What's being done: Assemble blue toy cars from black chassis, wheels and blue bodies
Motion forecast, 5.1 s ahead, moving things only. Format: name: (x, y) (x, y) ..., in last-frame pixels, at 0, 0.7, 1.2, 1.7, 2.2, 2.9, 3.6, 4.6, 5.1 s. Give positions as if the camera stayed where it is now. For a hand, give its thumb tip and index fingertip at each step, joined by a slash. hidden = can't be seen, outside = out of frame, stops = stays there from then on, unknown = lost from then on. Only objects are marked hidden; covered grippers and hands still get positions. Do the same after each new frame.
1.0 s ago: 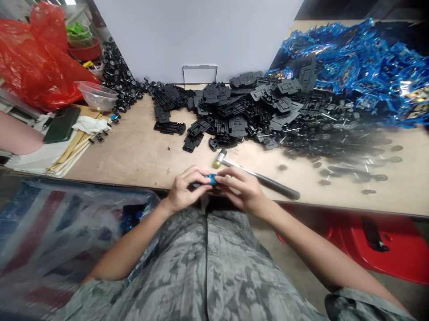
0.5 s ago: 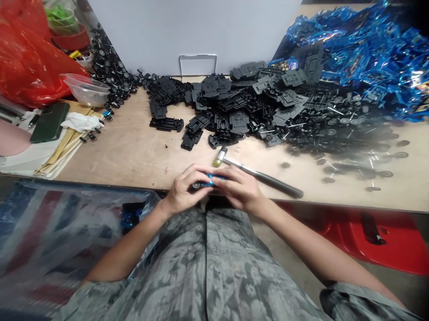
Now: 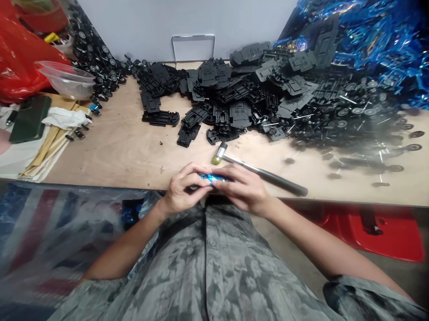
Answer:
blue toy car: (209, 179) (207, 168) (203, 171) (198, 174) (199, 172) (199, 169) (200, 169) (205, 174) (196, 172)
left hand: (210, 188)/(210, 186) (212, 179)/(206, 157) unknown
right hand: (222, 191)/(211, 186) (211, 183)/(212, 171) unknown

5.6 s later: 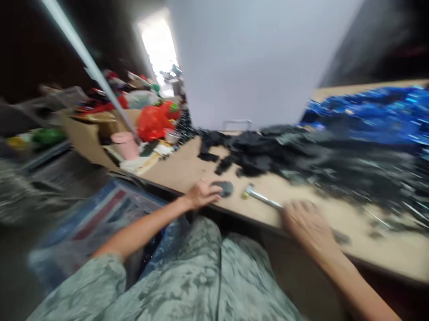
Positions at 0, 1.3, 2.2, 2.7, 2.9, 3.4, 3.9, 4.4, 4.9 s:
blue toy car: (221, 189) (223, 194) (223, 193) (222, 193) (222, 195) (224, 193) (246, 196) (247, 196) (248, 193)
small mallet with yellow tip and black grip: hidden (271, 231) (265, 214) (263, 224) (261, 226) (280, 211) (292, 213) stops
left hand: (223, 200)/(225, 194) (219, 201)/(221, 196) (219, 201)/(222, 195) (220, 201)/(220, 194) (220, 202)/(220, 195) (223, 200)/(223, 191) (249, 204)/(253, 191) (252, 201)/(253, 195) (245, 197)/(246, 190)

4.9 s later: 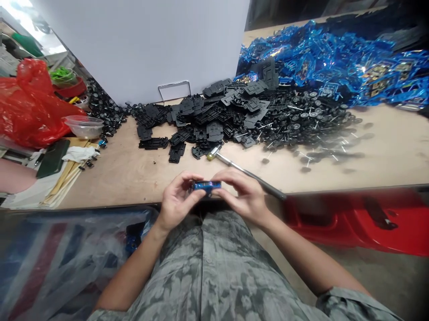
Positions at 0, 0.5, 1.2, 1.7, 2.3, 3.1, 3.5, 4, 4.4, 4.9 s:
blue toy car: (207, 185) (206, 188) (209, 197) (210, 197) (213, 181) (205, 196) (212, 197) (214, 200) (210, 192) (191, 192)
left hand: (206, 192)/(204, 182) (210, 195)/(207, 183) (216, 206)/(210, 199) (215, 205)/(206, 202) (206, 188)/(207, 171) (206, 200)/(209, 191) (212, 202)/(214, 193) (214, 205)/(215, 191) (204, 203)/(200, 183) (201, 201)/(192, 183)
right hand: (212, 190)/(212, 184) (214, 191)/(215, 185) (218, 198)/(217, 196) (219, 202)/(216, 196) (210, 189)/(208, 179) (216, 200)/(208, 191) (218, 201)/(213, 191) (220, 200)/(216, 194) (224, 196)/(227, 179) (211, 203)/(213, 175)

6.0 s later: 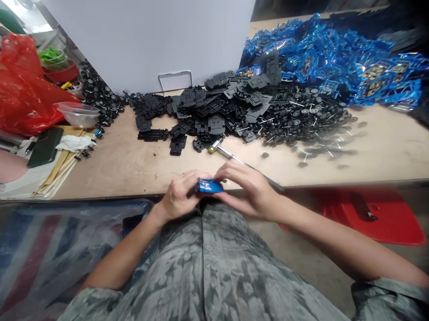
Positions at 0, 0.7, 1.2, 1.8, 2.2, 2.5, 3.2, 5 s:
blue toy car: (208, 186) (205, 187) (204, 180) (202, 184) (201, 184) (200, 186) (207, 166) hidden
left hand: (206, 191)/(215, 178) (210, 193)/(212, 177) (201, 186)/(206, 168) (199, 189)/(204, 175) (199, 188)/(204, 176) (199, 189)/(205, 178) (208, 176)/(206, 160) unknown
right hand: (213, 195)/(212, 186) (213, 191)/(210, 184) (211, 188)/(213, 179) (211, 193)/(208, 182) (209, 190)/(207, 181) (209, 191)/(208, 183) (215, 172)/(218, 165) unknown

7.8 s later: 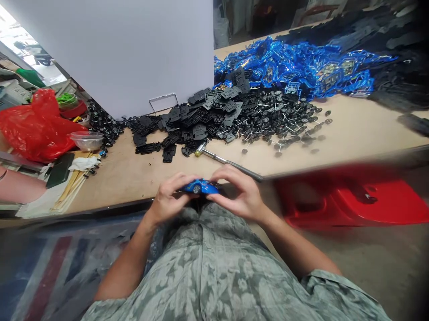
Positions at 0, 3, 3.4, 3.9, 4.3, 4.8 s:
blue toy car: (200, 188) (186, 185) (190, 189) (191, 173) (191, 172) (188, 180)
right hand: (208, 194)/(210, 185) (190, 198)/(195, 179) (196, 195)/(197, 183) (199, 198)/(192, 200) (198, 178)/(197, 161) (196, 181)/(193, 175)

